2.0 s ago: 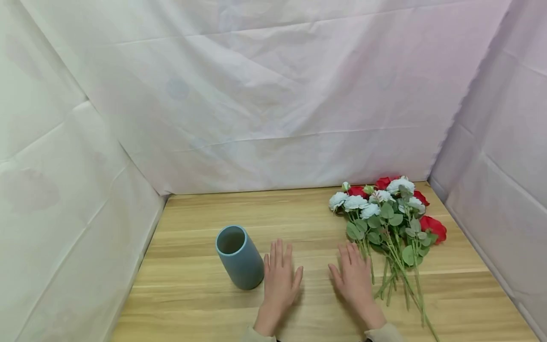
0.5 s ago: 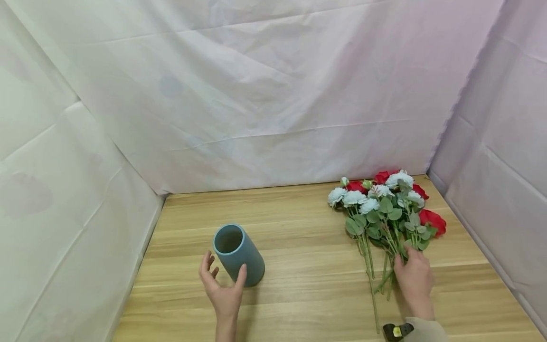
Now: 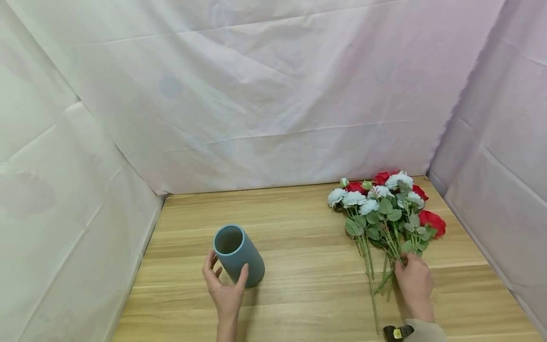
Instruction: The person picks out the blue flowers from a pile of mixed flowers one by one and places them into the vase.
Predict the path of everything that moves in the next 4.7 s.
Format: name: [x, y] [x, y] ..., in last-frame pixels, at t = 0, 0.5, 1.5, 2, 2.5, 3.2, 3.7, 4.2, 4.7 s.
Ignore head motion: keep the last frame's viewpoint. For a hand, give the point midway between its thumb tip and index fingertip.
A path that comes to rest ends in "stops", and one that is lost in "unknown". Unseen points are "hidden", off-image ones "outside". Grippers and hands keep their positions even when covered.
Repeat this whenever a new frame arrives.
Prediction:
blue ceramic vase: [239, 256] [239, 256] [241, 258] [244, 257] [247, 255] [253, 254] [258, 252] stops
light blue flower stem: [383, 219] [382, 221] [384, 220] [383, 214] [376, 207] [354, 199] [342, 193] [333, 191] [326, 189]
left hand: [228, 260] [230, 260] [233, 260] [237, 260] [241, 257] [247, 256] [252, 254] stops
right hand: [403, 263] [407, 270] [409, 267] [407, 261] [398, 252] [374, 243] [361, 236] [349, 233] [344, 231]

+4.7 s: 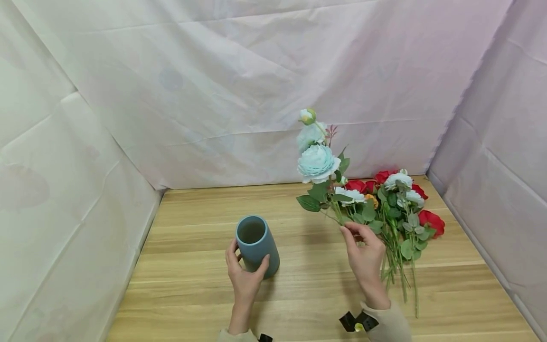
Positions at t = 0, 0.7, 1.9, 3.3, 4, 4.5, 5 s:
light blue flower stem: [327, 185] [325, 185] [309, 187] [308, 188] [307, 192] [296, 190] [276, 176]
left hand: [253, 249] [242, 255] [317, 254] [314, 257] [310, 257] [301, 251] [288, 243]
right hand: [344, 227] [340, 228] [320, 235] [309, 240] [307, 241] [324, 239] [350, 239]

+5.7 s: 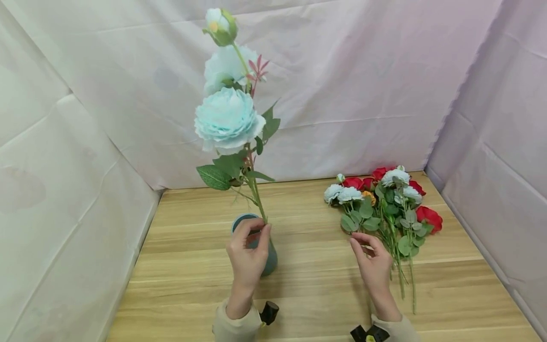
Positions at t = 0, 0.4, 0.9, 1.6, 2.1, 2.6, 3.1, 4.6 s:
light blue flower stem: [242, 151] [224, 139] [195, 131] [195, 132] [198, 143] [205, 156] [203, 160] [204, 168]
left hand: [268, 227] [257, 217] [247, 212] [240, 212] [236, 218] [235, 223] [233, 225] [233, 230]
right hand: [355, 239] [358, 242] [359, 242] [362, 242] [365, 242] [375, 242] [397, 246] [411, 258]

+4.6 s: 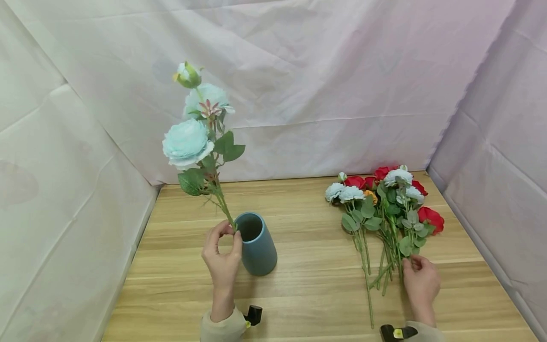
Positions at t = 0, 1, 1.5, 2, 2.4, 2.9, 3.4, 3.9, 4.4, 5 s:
light blue flower stem: [205, 166] [222, 199] stops
light blue flower stem: [407, 205] [407, 205] [407, 205] [407, 205] [408, 204] [410, 201] [410, 189] [398, 172] [388, 170] [377, 169]
left hand: [234, 230] [237, 233] [234, 235] [232, 236] [230, 240] [235, 248] [247, 253] [269, 258] [281, 260] [282, 260]
right hand: [413, 260] [416, 257] [415, 253] [415, 251] [419, 250] [422, 248] [420, 240] [403, 230] [393, 228] [382, 230]

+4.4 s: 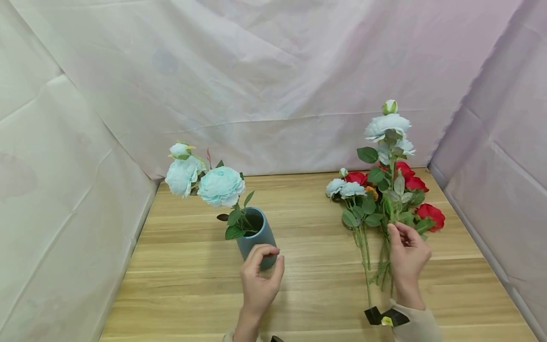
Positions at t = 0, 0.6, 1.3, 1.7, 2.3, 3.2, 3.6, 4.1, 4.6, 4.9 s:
light blue flower stem: [391, 167] [380, 166] [361, 165] [353, 164] [337, 166] [319, 171] [318, 173] [316, 176] [321, 177] [321, 177]
left hand: [282, 256] [283, 256] [291, 257] [302, 259] [312, 258] [320, 260] [318, 261] stops
right hand: [395, 225] [383, 227] [365, 227] [356, 228] [339, 230] [320, 234] [316, 236] [315, 238] stops

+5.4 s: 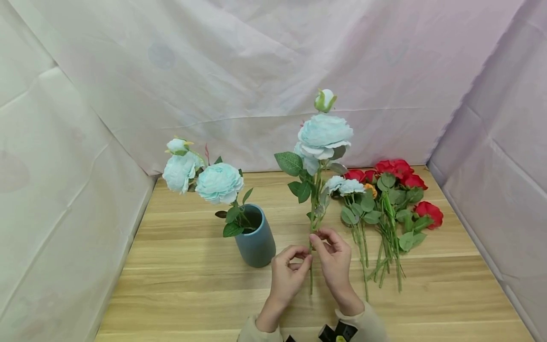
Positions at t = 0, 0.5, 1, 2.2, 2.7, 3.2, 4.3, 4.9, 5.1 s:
light blue flower stem: [318, 175] [307, 173] [301, 168] [264, 149] [234, 130] [210, 109] [198, 108] [193, 126] [197, 131]
left hand: [311, 257] [307, 255] [303, 252] [283, 238] [268, 230] [250, 213] [236, 201] [231, 209] [229, 210]
right hand: [313, 236] [320, 234] [335, 236] [351, 238] [356, 239] [356, 240] [354, 241] [359, 240] [360, 241]

